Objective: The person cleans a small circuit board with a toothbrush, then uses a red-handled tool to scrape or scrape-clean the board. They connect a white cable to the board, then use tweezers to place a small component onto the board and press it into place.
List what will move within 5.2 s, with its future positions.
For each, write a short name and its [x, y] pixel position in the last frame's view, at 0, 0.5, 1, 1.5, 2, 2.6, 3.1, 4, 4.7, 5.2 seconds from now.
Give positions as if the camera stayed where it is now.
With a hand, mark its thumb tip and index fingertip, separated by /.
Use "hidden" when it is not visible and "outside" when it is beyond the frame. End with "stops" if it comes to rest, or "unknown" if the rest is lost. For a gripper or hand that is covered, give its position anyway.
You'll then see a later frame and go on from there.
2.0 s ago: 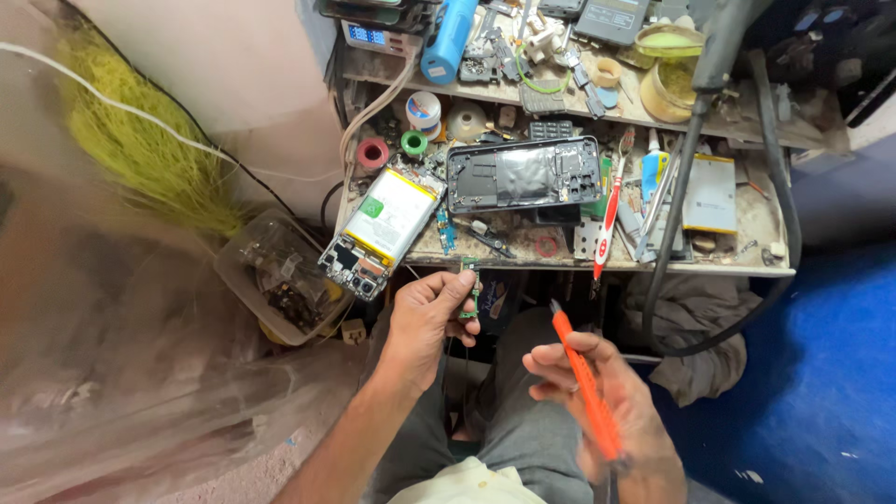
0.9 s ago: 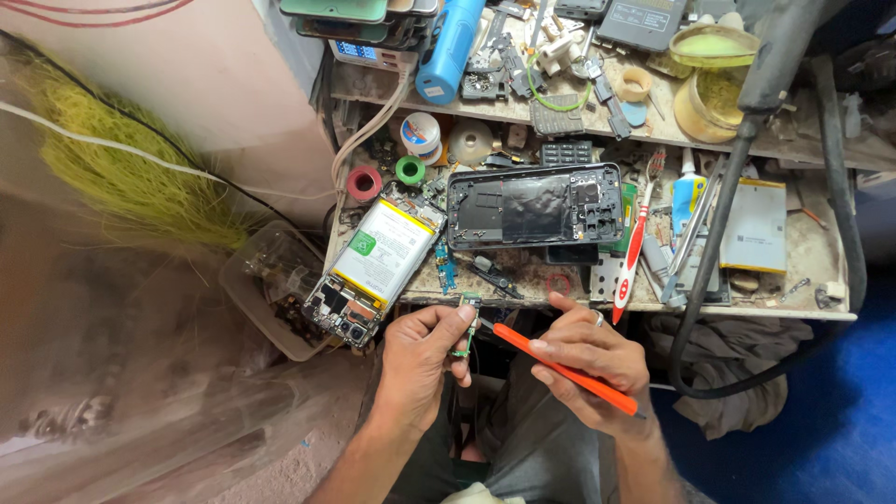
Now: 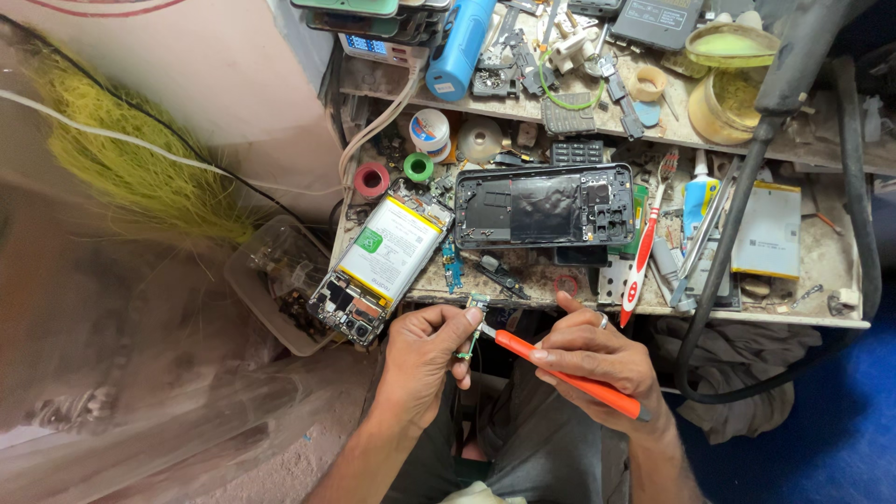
red-handled utility knife: [564, 372] [569, 373] [571, 375] [572, 373] [575, 372] [571, 371] [574, 372] [588, 359] [581, 365] [576, 363]
right hand: [537, 381]/[534, 360] [541, 382]/[538, 361] [542, 386]/[537, 366] [542, 384]/[538, 365] [545, 384]/[541, 363] [544, 384]/[539, 362] [547, 387]/[541, 365] [565, 367]/[559, 342] [551, 352]/[543, 334] [544, 352]/[538, 330]

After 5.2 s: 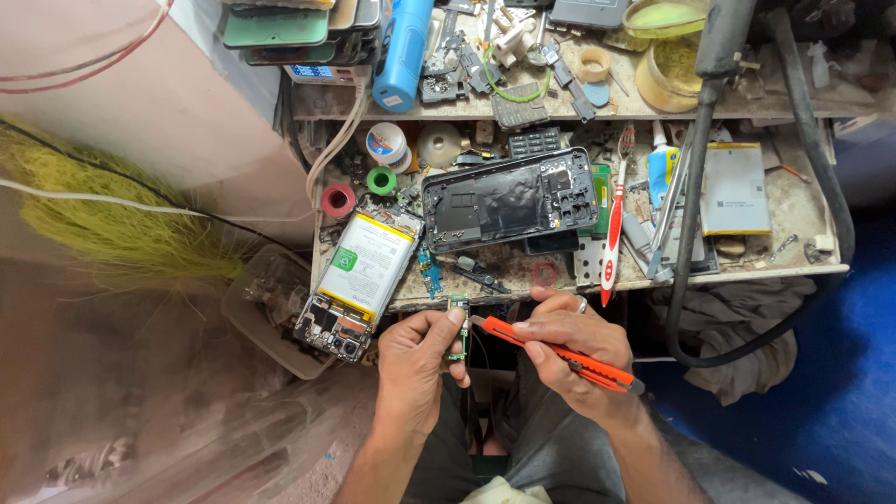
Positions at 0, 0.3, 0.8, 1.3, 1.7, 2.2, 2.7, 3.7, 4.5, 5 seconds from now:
right hand: [526, 347]/[517, 325] [527, 361]/[522, 340] [536, 365]/[522, 344] [536, 360]/[522, 345] stops

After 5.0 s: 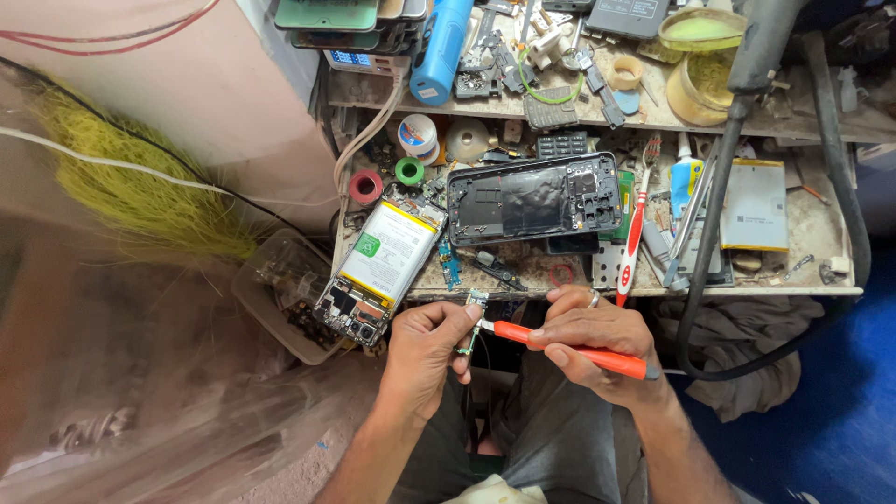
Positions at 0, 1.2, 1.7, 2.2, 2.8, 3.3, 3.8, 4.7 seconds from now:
red-handled utility knife: [570, 349] [592, 336] [597, 326] [584, 328] [576, 337] stops
left hand: [473, 307]/[469, 332] [470, 301]/[476, 320] [469, 306]/[482, 316] [466, 298]/[476, 313] stops
right hand: [551, 352]/[540, 336] [581, 329]/[558, 320] [589, 322]/[564, 307] [560, 316]/[550, 306] [550, 329]/[541, 316] stops

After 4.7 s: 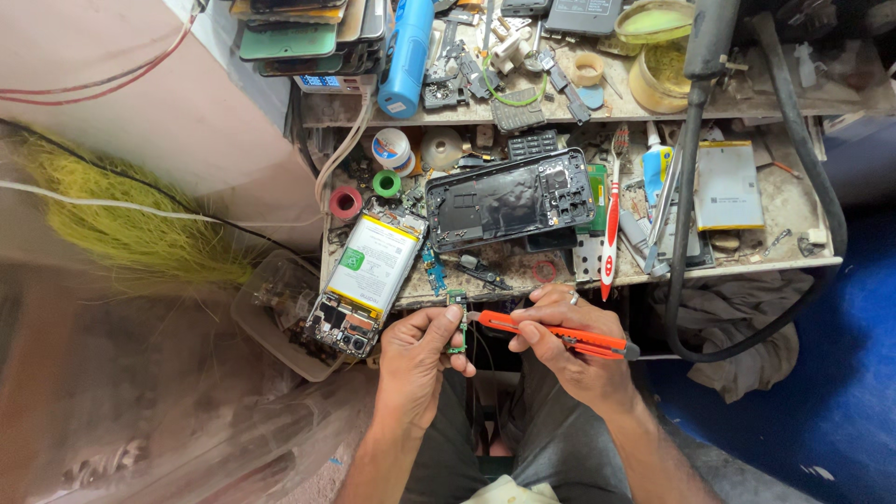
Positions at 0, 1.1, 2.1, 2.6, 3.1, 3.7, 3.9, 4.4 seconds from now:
small green circuit board: [458, 323] [457, 323] [458, 325] [455, 325] [456, 326] [469, 352] [489, 354] [469, 328]
red-handled utility knife: [554, 335] [554, 337] [553, 352] [554, 350] [556, 351] [575, 328] [549, 342] [545, 333]
left hand: [451, 311]/[459, 323] [449, 310]/[459, 322] [451, 312]/[457, 323] [449, 312]/[455, 323] [452, 313]/[456, 324] [475, 340]/[472, 324] [473, 364]/[489, 340] [462, 324]/[474, 325]
right hand: [527, 325]/[517, 315] [526, 327]/[517, 317] [528, 360]/[518, 340] [529, 361]/[520, 341] [529, 362]/[519, 344] [558, 328]/[545, 305] [510, 356]/[516, 320] [522, 340]/[517, 304]

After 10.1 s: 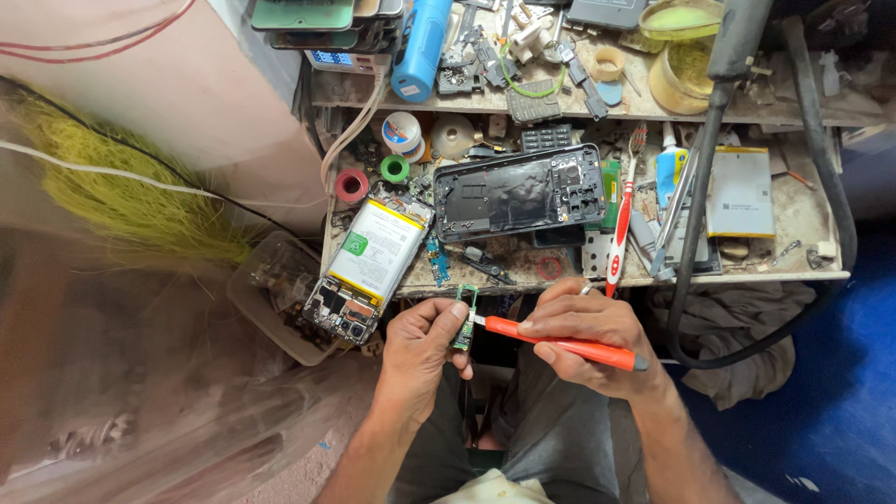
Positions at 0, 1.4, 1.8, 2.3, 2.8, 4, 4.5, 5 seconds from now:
small green circuit board: [465, 319] [466, 342] [453, 365] [455, 379] [462, 377] [484, 325] stops
red-handled utility knife: [561, 343] [716, 210] [631, 172] stops
silver metal tweezers: hidden [683, 208] [683, 208] [683, 208] [696, 248] [585, 349] [574, 385] [566, 385]
left hand: [459, 307]/[470, 316] [461, 331]/[471, 344] [445, 356]/[461, 363] [448, 370]/[465, 365] [454, 371]/[469, 342] [477, 318]/[490, 291] stops
right hand: [541, 352]/[530, 331] [708, 197]/[682, 234] [698, 184]/[696, 171] [665, 220]/[686, 220] [699, 224]/[699, 229] [535, 338]/[528, 328] [515, 353]/[515, 346] [507, 359]/[509, 352]

